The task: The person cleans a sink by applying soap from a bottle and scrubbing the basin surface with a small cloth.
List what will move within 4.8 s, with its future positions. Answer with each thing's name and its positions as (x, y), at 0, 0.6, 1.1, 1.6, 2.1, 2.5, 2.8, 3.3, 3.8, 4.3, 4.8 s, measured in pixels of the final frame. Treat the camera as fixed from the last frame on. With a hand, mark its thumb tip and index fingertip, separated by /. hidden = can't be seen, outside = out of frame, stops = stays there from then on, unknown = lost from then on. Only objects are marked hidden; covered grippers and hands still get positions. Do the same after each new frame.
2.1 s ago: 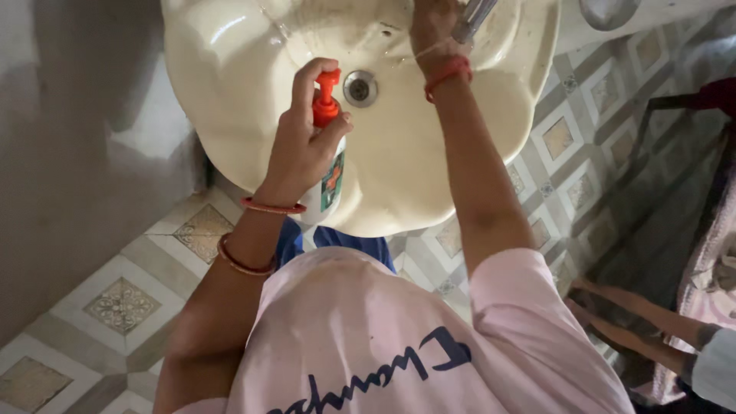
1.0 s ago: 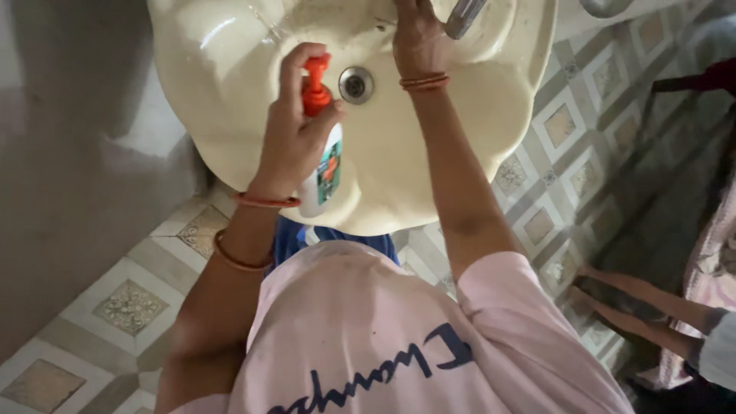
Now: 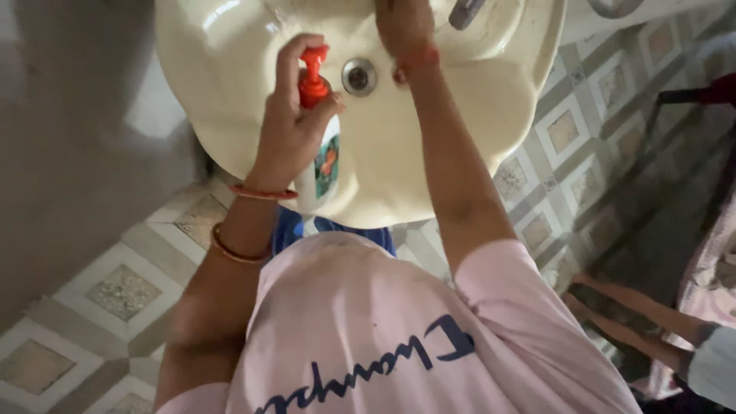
white soap bottle with orange pump: (320, 149) (320, 149) (324, 148) (320, 149) (316, 151) (313, 144) (319, 142) (321, 148) (335, 145) (332, 141) (331, 138)
green scrub brush: (385, 12) (370, 19) (379, 18) (389, 17) (400, 16) outside outside outside outside outside outside
left hand: (338, 103)/(316, 46) (334, 103)/(317, 48) (339, 101)/(319, 46) (332, 101)/(313, 47) (329, 103)/(307, 49) (322, 96)/(296, 45) (324, 97)/(298, 44) (328, 102)/(303, 46) (339, 95)/(309, 37) (331, 92)/(302, 34) (332, 94)/(307, 38)
right hand: (378, 17)/(386, 11) (366, 21)/(376, 26) (389, 15)/(395, 13) (427, 52)/(430, 35) (416, 38)/(425, 38) (402, 24)/outside (365, 14)/outside outside outside outside outside

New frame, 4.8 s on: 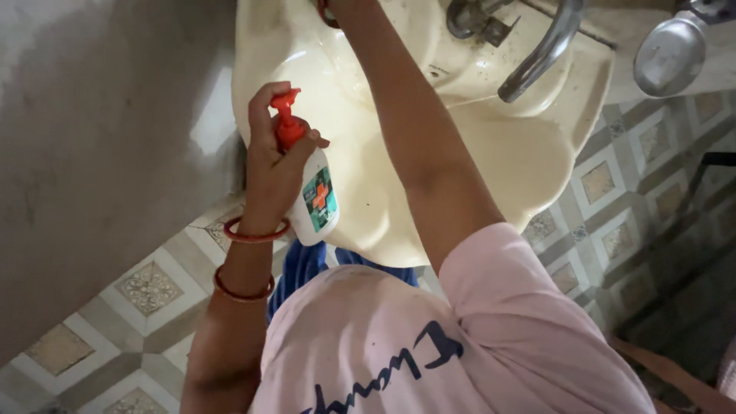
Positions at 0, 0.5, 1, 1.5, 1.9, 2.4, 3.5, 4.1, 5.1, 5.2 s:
white soap bottle with orange pump: (311, 181) (307, 189) (311, 192) (313, 189) (316, 188) (318, 188) (327, 190) (333, 186) (329, 192) (325, 189)
green scrub brush: (373, 30) (414, 26) (419, 38) (424, 49) (409, 86) (408, 98) (403, 74) (397, 77) (396, 73) (394, 70)
left hand: (313, 140)/(288, 90) (308, 144)/(280, 96) (318, 146)/(296, 102) (321, 143)/(303, 95) (329, 143)/(316, 94) (334, 143)/(322, 94) (341, 145)/(329, 97) (350, 140)/(337, 93) (346, 141)/(332, 94) (344, 145)/(330, 97)
right hand: (281, 21)/(287, 24) (404, 19)/(408, 12) (392, 36)/(397, 19) (431, 63)/(431, 60) (404, 65)/(426, 42) (401, 86)/(440, 56) (409, 65)/(412, 67) (400, 62)/(406, 70) (392, 76)/(403, 61) (390, 87)/(405, 64)

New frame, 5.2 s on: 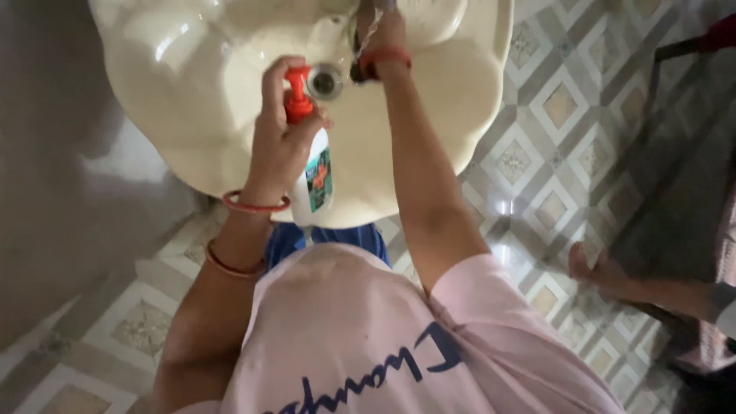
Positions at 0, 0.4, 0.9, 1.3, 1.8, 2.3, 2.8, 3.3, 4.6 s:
white soap bottle with orange pump: (312, 163) (307, 164) (304, 165) (312, 171) (316, 167) (321, 166) (303, 161) (281, 156) (289, 167)
green scrub brush: (361, 34) (380, 52) (393, 48) (404, 44) (403, 27) (465, 52) (474, 74) (336, 136) (353, 59)
left hand: (323, 114)/(301, 63) (317, 112)/(292, 63) (315, 112)/(292, 62) (319, 117)/(297, 70) (329, 117)/(310, 67) (330, 116)/(310, 68) (308, 117)/(277, 63) (278, 109)/(234, 63) (287, 113)/(247, 64)
right hand: (359, 53)/(371, 26) (380, 68)/(379, 60) unknown

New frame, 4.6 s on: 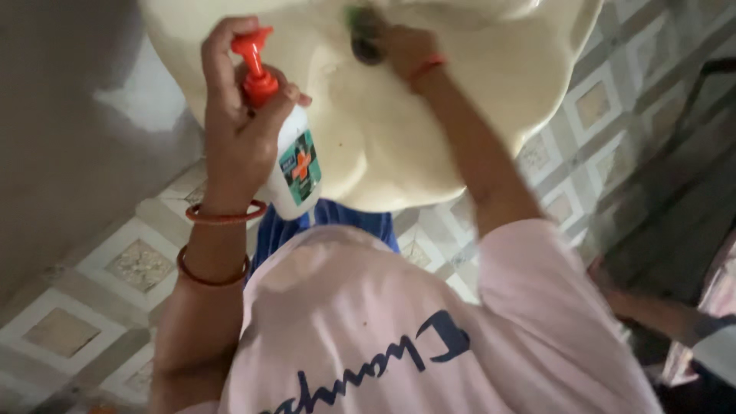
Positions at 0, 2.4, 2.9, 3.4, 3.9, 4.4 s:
green scrub brush: (370, 28) (439, 26) (432, 26) (466, 28) (416, 23) (396, 23)
right hand: (385, 42)/(387, 18) (397, 27)/(393, 14) (396, 26)/(379, 15) (418, 28)/(409, 14) (410, 25)/(401, 14) (383, 16)/(382, 11)

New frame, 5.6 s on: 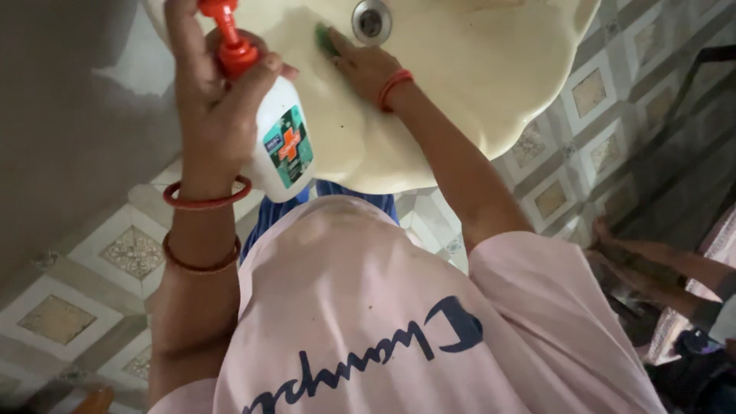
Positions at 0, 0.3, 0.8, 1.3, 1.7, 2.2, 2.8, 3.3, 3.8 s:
white soap bottle with orange pump: (271, 121) (265, 115) (275, 106) (280, 117) (281, 111) (287, 102) (296, 100) (293, 100) (287, 100)
green scrub brush: (333, 46) (382, 64) (358, 49) outside (358, 57) (427, 93) (353, 95) (383, 93) (410, 114)
left hand: (267, 61)/outside (265, 53)/outside (273, 41)/outside (285, 56)/outside (285, 50)/outside (289, 46)/outside (297, 44)/(279, 27) (301, 47)/(280, 10) (297, 40)/outside
right hand: (343, 65)/(338, 38) (380, 75)/(375, 53) (361, 64)/(352, 41) (327, 19)/(331, 6) (359, 57)/(365, 59) (431, 99)/(424, 90) (362, 121)/(355, 116) (384, 113)/(385, 79) (412, 131)/(409, 93)

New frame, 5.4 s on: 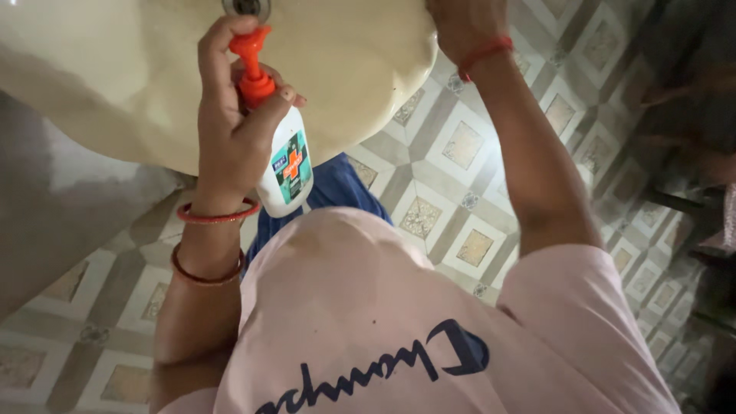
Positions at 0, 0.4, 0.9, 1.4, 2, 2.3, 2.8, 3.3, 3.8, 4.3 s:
white soap bottle with orange pump: (278, 145) (281, 143) (280, 152) (287, 158) (268, 170) (258, 171) (249, 161) (254, 153) (254, 156) (263, 158)
left hand: (288, 91)/(249, 24) (287, 94)/(256, 41) (285, 100)/(251, 48) (290, 109)/(252, 54) (274, 113)/(236, 62) (258, 115)/(208, 68) (252, 109)/(204, 60) (258, 101)/(210, 47) (247, 104)/(199, 52) (263, 110)/(216, 55)

